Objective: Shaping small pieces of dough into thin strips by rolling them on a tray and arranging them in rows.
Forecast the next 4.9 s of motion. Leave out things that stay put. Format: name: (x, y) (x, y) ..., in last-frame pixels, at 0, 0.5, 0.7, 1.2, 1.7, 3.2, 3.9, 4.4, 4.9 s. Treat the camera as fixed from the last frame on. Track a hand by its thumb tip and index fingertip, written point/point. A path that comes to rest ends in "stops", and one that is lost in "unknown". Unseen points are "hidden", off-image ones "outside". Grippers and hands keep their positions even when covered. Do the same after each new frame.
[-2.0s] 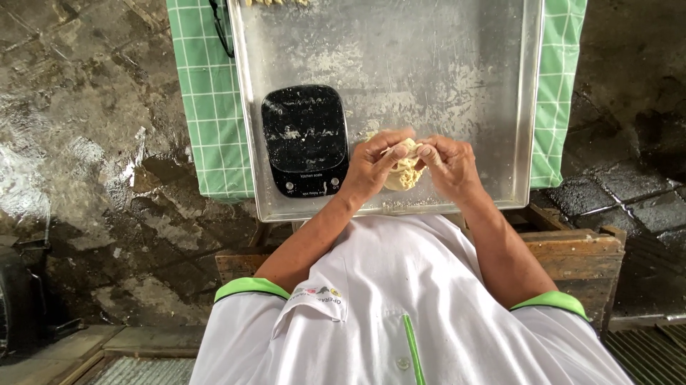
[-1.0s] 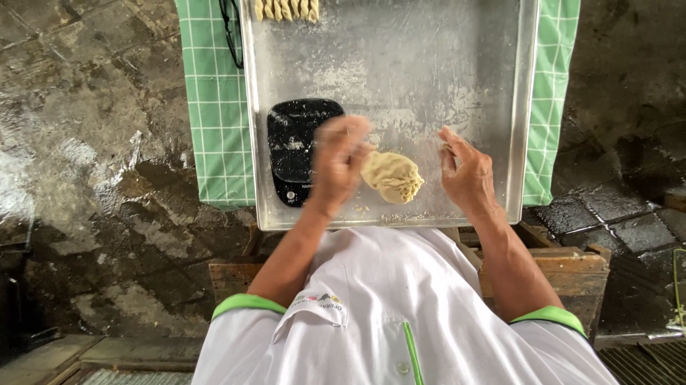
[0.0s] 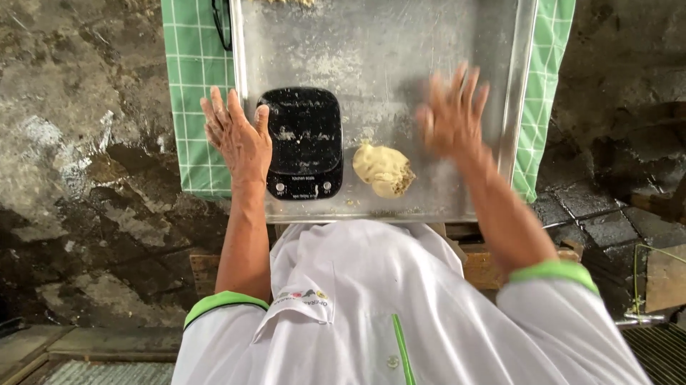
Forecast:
small strip of dough: (435, 130) (435, 153) (438, 151) (446, 147) hidden (447, 123) (439, 97) (441, 118) (444, 133)
right hand: (423, 109)/(431, 72) (418, 160)/(437, 129) (420, 103)/(433, 68) (425, 159)/(437, 126) (417, 86)/(434, 44) (415, 142)/(436, 106) (413, 95)/(437, 58) (412, 117)/(428, 77) (421, 143)/(443, 104)

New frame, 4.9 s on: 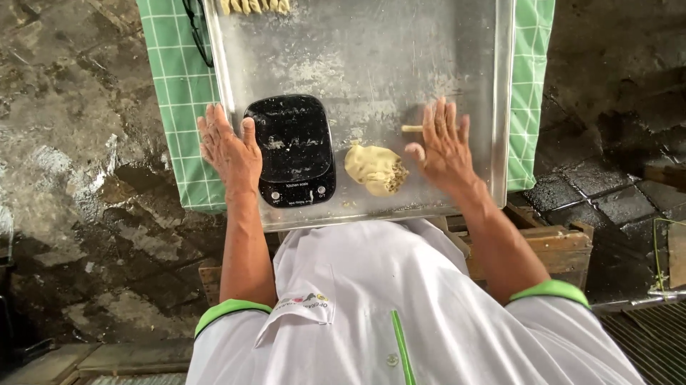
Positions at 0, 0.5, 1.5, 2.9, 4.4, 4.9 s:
small strip of dough: (431, 128) (433, 121) (431, 81) (433, 114) (433, 101) (435, 105)
left hand: (249, 121)/(214, 106) (247, 119)/(214, 106) (248, 120)/(214, 105) (250, 118)/(217, 107) (247, 118)/(216, 107) (327, 127)/(305, 95)
right hand: (409, 141)/(428, 99) (410, 129)/(427, 86) (389, 44)/outside (410, 145)/(440, 105) (396, 121)/(422, 83) (420, 148)/(449, 111)

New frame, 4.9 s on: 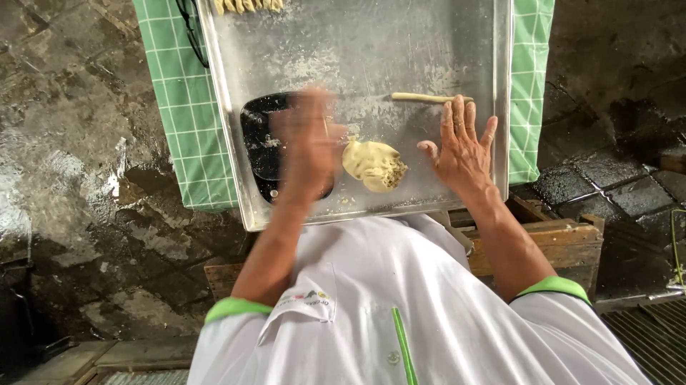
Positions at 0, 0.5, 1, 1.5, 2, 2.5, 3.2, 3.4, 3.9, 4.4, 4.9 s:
small strip of dough: (432, 98) (431, 98) (432, 100) (427, 108) (430, 106) (435, 108) (425, 107) (425, 107) (424, 107) (423, 116) (425, 110)
left hand: (323, 123)/(301, 92) (426, 134)/(423, 87) (427, 124)/(416, 92) (395, 131)/(391, 105) (395, 125)/(396, 102) (411, 146)/(408, 123) (376, 171)/(376, 156) (373, 167)/(376, 153) (401, 145)/(410, 113) (411, 155)/(410, 119) (410, 143)/(412, 108)
right hand: (418, 143)/(448, 104) (417, 132)/(439, 91) (422, 134)/(447, 91) (401, 148)/(420, 107) (393, 144)/(410, 102) (463, 127)/(470, 106) (435, 154)/(429, 147) (395, 175)/(390, 166) (421, 138)/(433, 109) (407, 152)/(421, 117) (412, 144)/(438, 105)

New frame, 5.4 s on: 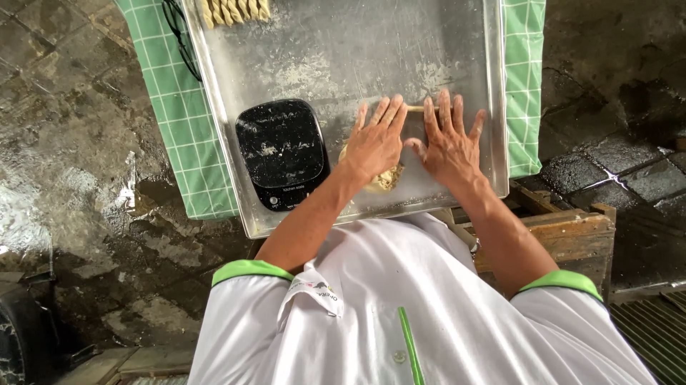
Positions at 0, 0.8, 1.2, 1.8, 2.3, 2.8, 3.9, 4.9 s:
small strip of dough: (416, 108) (416, 121) (419, 120) (420, 117) (415, 144) (416, 127) (396, 93) (388, 107)
left hand: (398, 138)/(405, 105) (385, 144)/(382, 115) (406, 141)/(393, 117) (413, 125)/(420, 121) (401, 122)/(405, 118) (418, 132)/(423, 129) (399, 85)/(398, 88) (383, 91)/(378, 88)
right hand: (408, 140)/(428, 98) (436, 158)/(452, 126) (439, 134)/(442, 119) (424, 114)/(421, 108) (430, 140)/(421, 129) (421, 133)/(418, 123) (382, 114)/(398, 94) (395, 105)/(393, 97)

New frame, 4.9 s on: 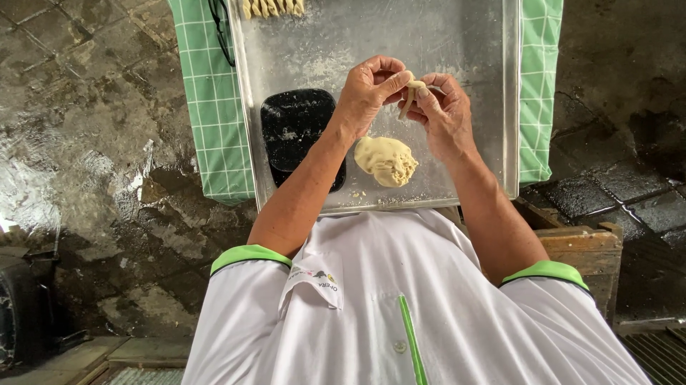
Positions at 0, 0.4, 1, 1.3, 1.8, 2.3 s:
small strip of dough: (413, 93) (406, 90) (398, 99) (400, 95) (393, 98) (392, 98)
left hand: (409, 76)/(404, 75) (402, 76)/(399, 71) (397, 82)/(394, 81) (392, 79)/(390, 79) (382, 81)/(381, 82) (379, 82)/(379, 83)
right hand: (420, 91)/(417, 86) (405, 101)/(414, 89) (398, 106)/(398, 101) (406, 98)/(410, 97) (392, 113)/(397, 96) (404, 101)/(403, 98)

